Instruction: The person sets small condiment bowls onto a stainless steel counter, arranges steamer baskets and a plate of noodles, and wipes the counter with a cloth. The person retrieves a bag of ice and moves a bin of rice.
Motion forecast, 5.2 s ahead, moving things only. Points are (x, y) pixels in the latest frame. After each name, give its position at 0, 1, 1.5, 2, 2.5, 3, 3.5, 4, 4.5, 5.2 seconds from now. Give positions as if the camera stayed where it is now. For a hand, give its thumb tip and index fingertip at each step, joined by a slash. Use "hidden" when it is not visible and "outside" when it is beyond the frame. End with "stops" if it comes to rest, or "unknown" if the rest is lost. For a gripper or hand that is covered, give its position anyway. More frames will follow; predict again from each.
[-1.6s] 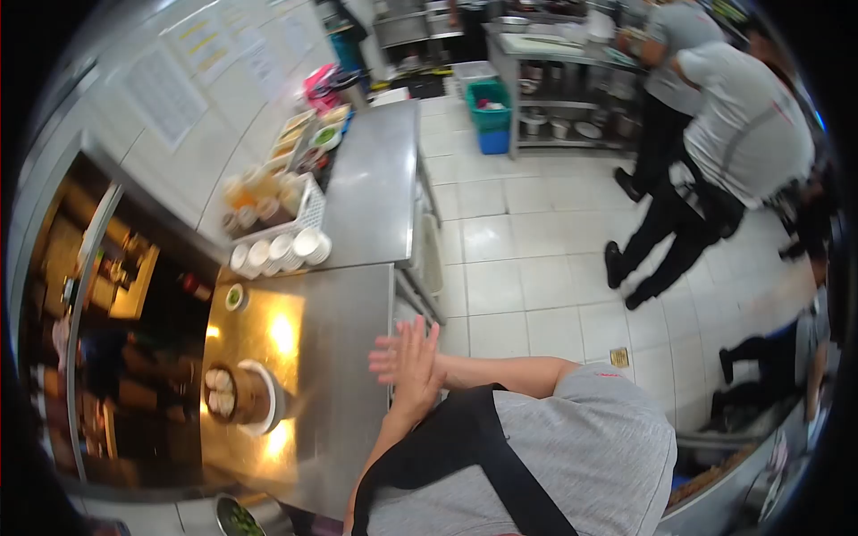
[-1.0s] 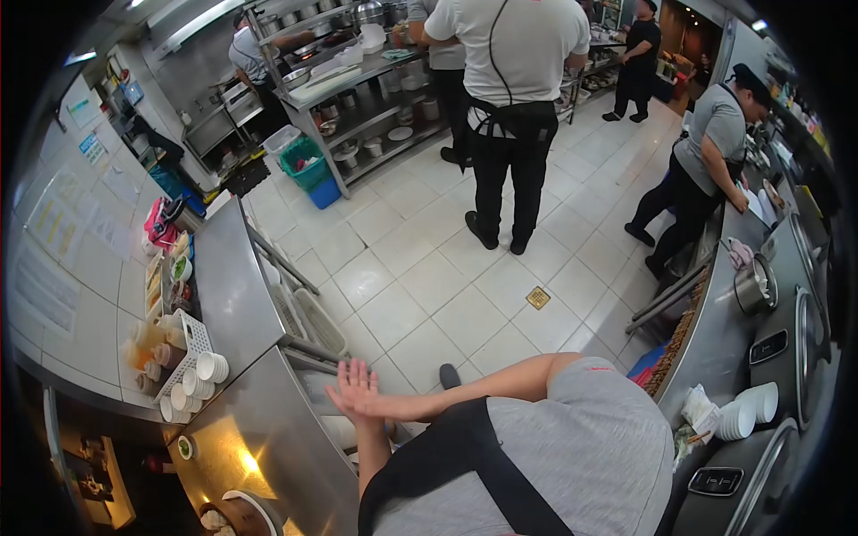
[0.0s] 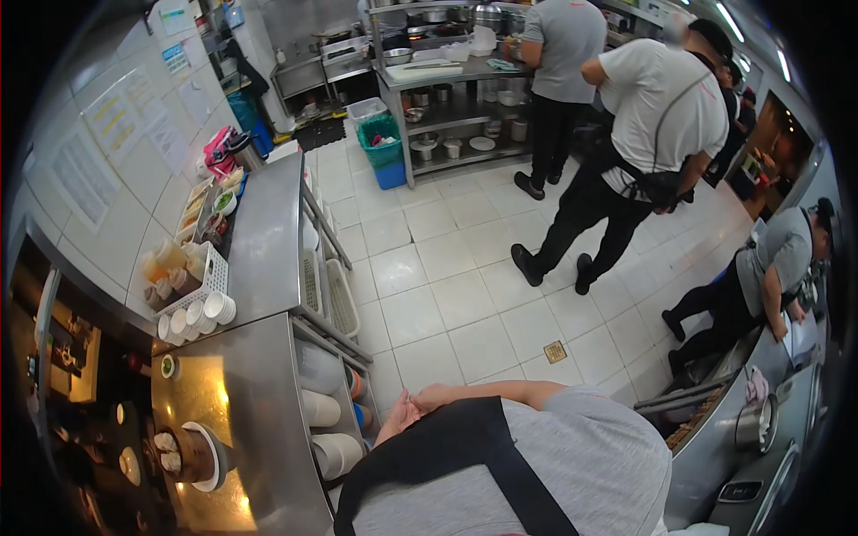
left hand: (405, 384)/(428, 395) (379, 403)/(403, 403) (368, 419)/(389, 417) (366, 422)/(387, 421) (378, 409)/(399, 407) (377, 408)/(395, 411) (372, 416)/(394, 414) (378, 415)/(398, 415) (378, 413)/(399, 411) (214, 465)/(211, 462)
right hand: (421, 408)/(417, 396) (402, 428)/(395, 415) (394, 444)/(388, 429) (393, 444)/(382, 429) (399, 431)/(396, 420) (398, 436)/(393, 424) (396, 438)/(390, 424) (399, 440)/(394, 425) (400, 436)/(396, 423) (410, 412)/(399, 402)

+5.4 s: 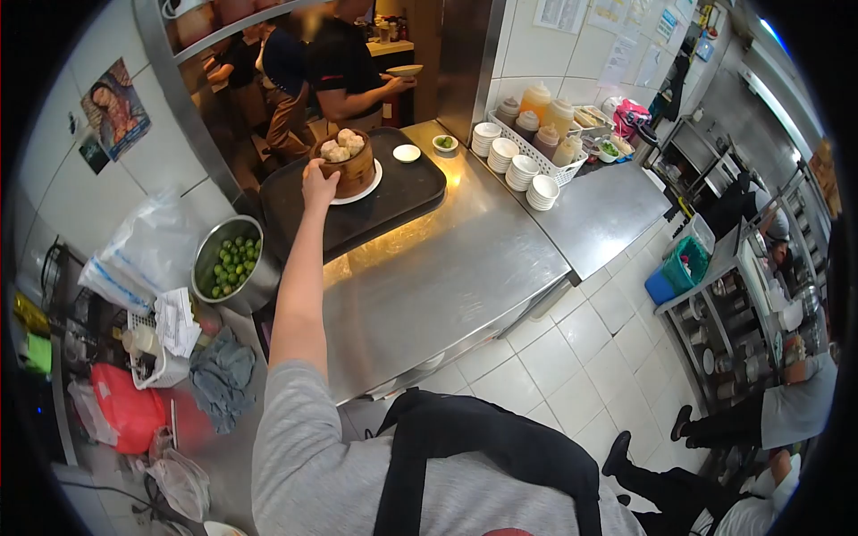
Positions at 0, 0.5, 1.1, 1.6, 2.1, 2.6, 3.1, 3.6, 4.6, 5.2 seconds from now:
white plate of noodles: hidden hidden hidden hidden hidden hidden outside outside outside (329, 512)
left hand: (337, 169)/(321, 158) (332, 166)/(320, 157) (326, 190)/(324, 196) (375, 235)/(371, 226) (492, 266)/(462, 236) (431, 317)/(427, 297) (423, 419)/(428, 423) (424, 433)/(427, 444) outside (379, 533)/(361, 526)
right hand: (518, 423)/(524, 413) (511, 420)/(517, 413) (508, 400)/(511, 395) (446, 296)/(431, 255) (474, 186)/(440, 167) (466, 292)/(443, 300) (512, 328)/(511, 329) (479, 325)/(478, 325) (444, 352)/(444, 354) (417, 380)/(402, 388)

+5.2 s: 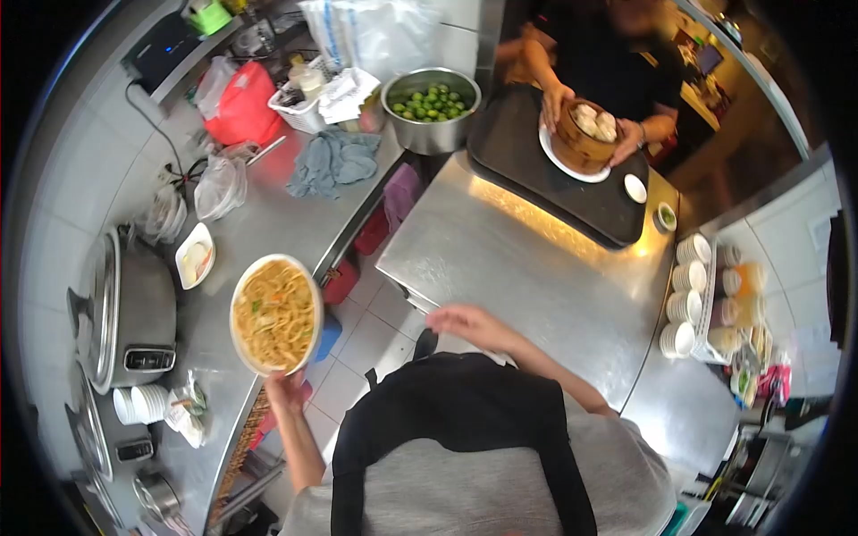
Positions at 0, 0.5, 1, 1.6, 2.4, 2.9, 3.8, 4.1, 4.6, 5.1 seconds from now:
white plate of noodles: (276, 315) (502, 273) (550, 274) (551, 277) (563, 316) (563, 316) (548, 280) (543, 289) stops
blue-grey wiping cloth: (330, 165) (330, 165) (333, 164) (321, 158) (464, 393) (492, 395) (624, 366) (613, 329) (612, 329) (615, 336)
left hand: (280, 365)/(279, 348) (452, 294)/(454, 264) (334, 159)/(317, 149) (279, 131)/(280, 134) (481, 396)/(494, 379) (490, 403)/(508, 385) (501, 222)/(489, 194) (509, 232)/(518, 221) (518, 228)/(528, 221) (517, 228)/(524, 218)
right hand: (441, 325)/(427, 316) (572, 298)/(565, 288) (592, 331)/(589, 322) (594, 333)/(589, 321) (498, 425)/(505, 401) (538, 426)/(539, 416) (690, 338)/(679, 324) (625, 271)/(631, 257) (616, 285)/(600, 272) (594, 341)/(586, 331)

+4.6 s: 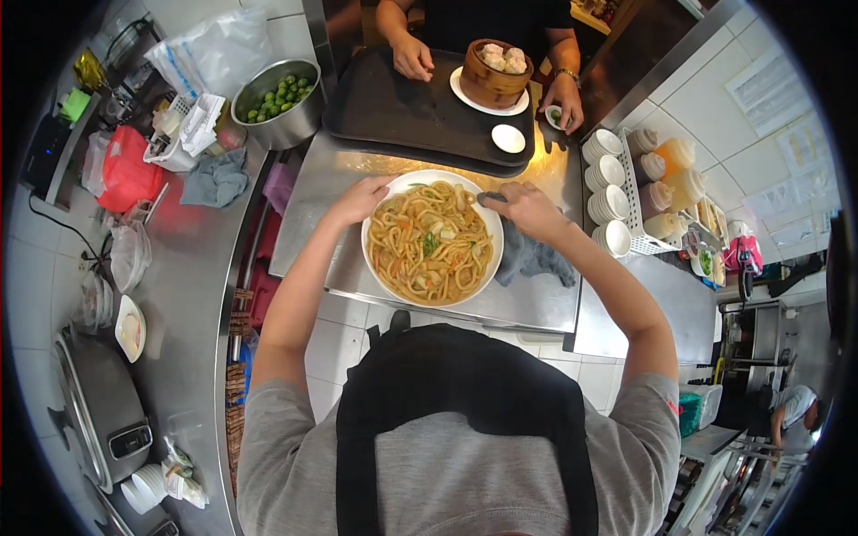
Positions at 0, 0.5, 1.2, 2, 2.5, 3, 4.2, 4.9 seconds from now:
white plate of noodles: (432, 239) (433, 238) (436, 231) (448, 221) (461, 239) (467, 245) (475, 255) (467, 243)
blue-grey wiping cloth: (531, 252) (535, 259) (528, 264) (530, 269) (545, 257) (554, 256) stops
left hand: (389, 184)/(400, 173) (386, 185)/(394, 172) (382, 187)/(388, 176) (402, 248)/(376, 229) (398, 212)/(398, 200) (414, 265)/(406, 241) (423, 283)/(409, 242) (418, 273)/(403, 244)
right hand: (512, 205)/(489, 197) (507, 271)/(495, 263) (508, 206)/(492, 199) (536, 277)/(542, 255) (544, 259)/(559, 247) (574, 237)/(578, 226) (547, 232)/(534, 230) (568, 271)/(564, 256)

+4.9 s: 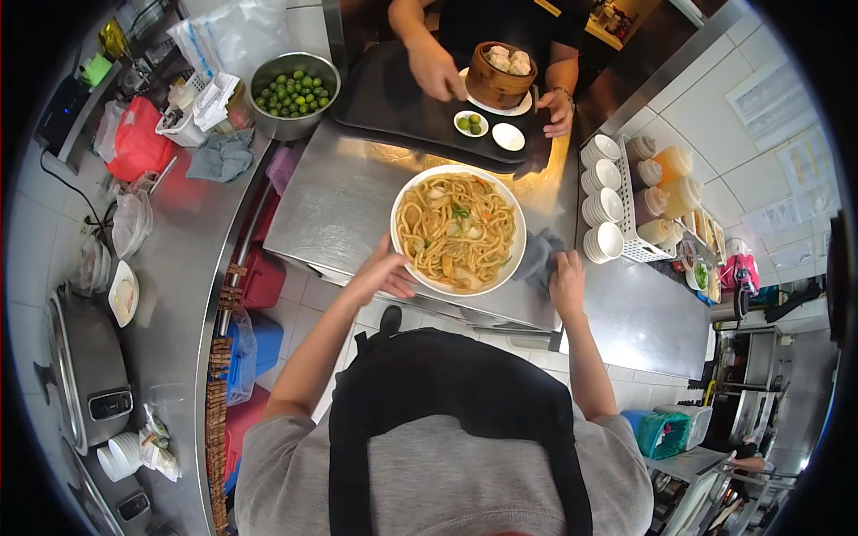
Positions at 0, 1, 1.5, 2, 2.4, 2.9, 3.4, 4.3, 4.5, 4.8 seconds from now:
white plate of noodles: (457, 230) (459, 234) (573, 295) (624, 324) (637, 315) stops
small metal garnish spoon: hidden hidden (686, 195) (669, 178) (667, 184) (673, 201) (700, 213) (704, 218) (689, 213) (691, 213)
left hand: (406, 255)/(394, 229) (421, 270)/(418, 244) (546, 339)/(534, 304) (614, 362)/(599, 335) (623, 348)/(603, 324) (603, 357)/(589, 337) (607, 357)/(596, 338) (592, 358)/(583, 342) (596, 353)/(584, 337) (596, 352)/(584, 337)
right hand: (557, 269)/(554, 254) (691, 276)/(695, 267) (698, 207)/(698, 202) (667, 187)/(666, 187) (670, 183)/(668, 183) (676, 203)/(672, 203) (707, 214)/(705, 212) (711, 215)/(709, 210) (693, 212)/(690, 208) (696, 211)/(694, 206)

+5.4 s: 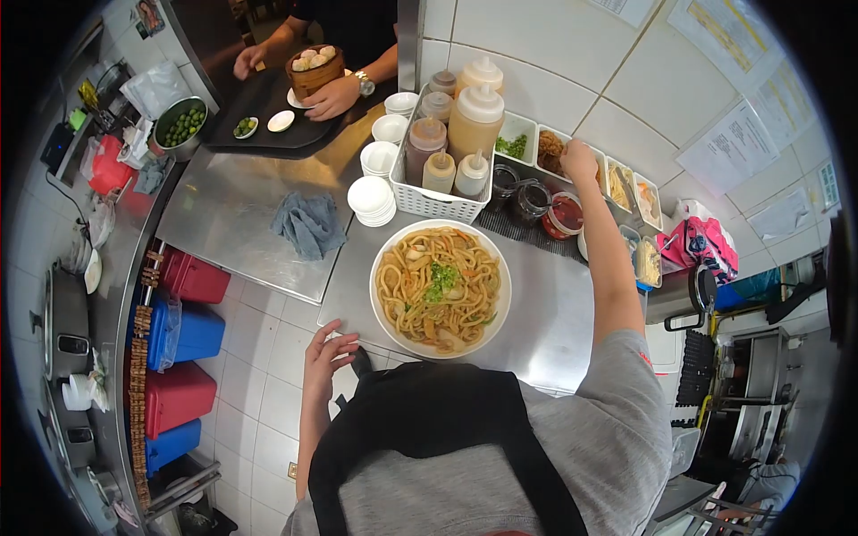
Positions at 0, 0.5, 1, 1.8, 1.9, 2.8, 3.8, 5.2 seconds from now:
white plate of noodles: (440, 289) (440, 289) (440, 289) (440, 289) (440, 289) (418, 308) (209, 213) (205, 126)
blue-grey wiping cloth: (308, 224) (308, 224) (308, 224) (308, 224) (308, 224) (308, 224) (308, 224) (554, 268)
small metal garnish spoon: (556, 155) (566, 152) (558, 149) (574, 142) (578, 139) (556, 143) hidden hidden
left hand: (336, 335)/(340, 318) (350, 329)/(353, 314) (345, 338)/(346, 322) (364, 330)/(367, 312) (370, 328)/(370, 309) (375, 350)/(367, 317) (202, 249)/(203, 244) (290, 295)/(305, 295)
right hand: (567, 153)/(568, 150) (579, 146)/(580, 146) (567, 146)/(568, 143) (588, 144)/(586, 145) (594, 140)/(591, 141) (583, 166)/(576, 155) (274, 235)/(270, 206) (556, 289)/(567, 280)

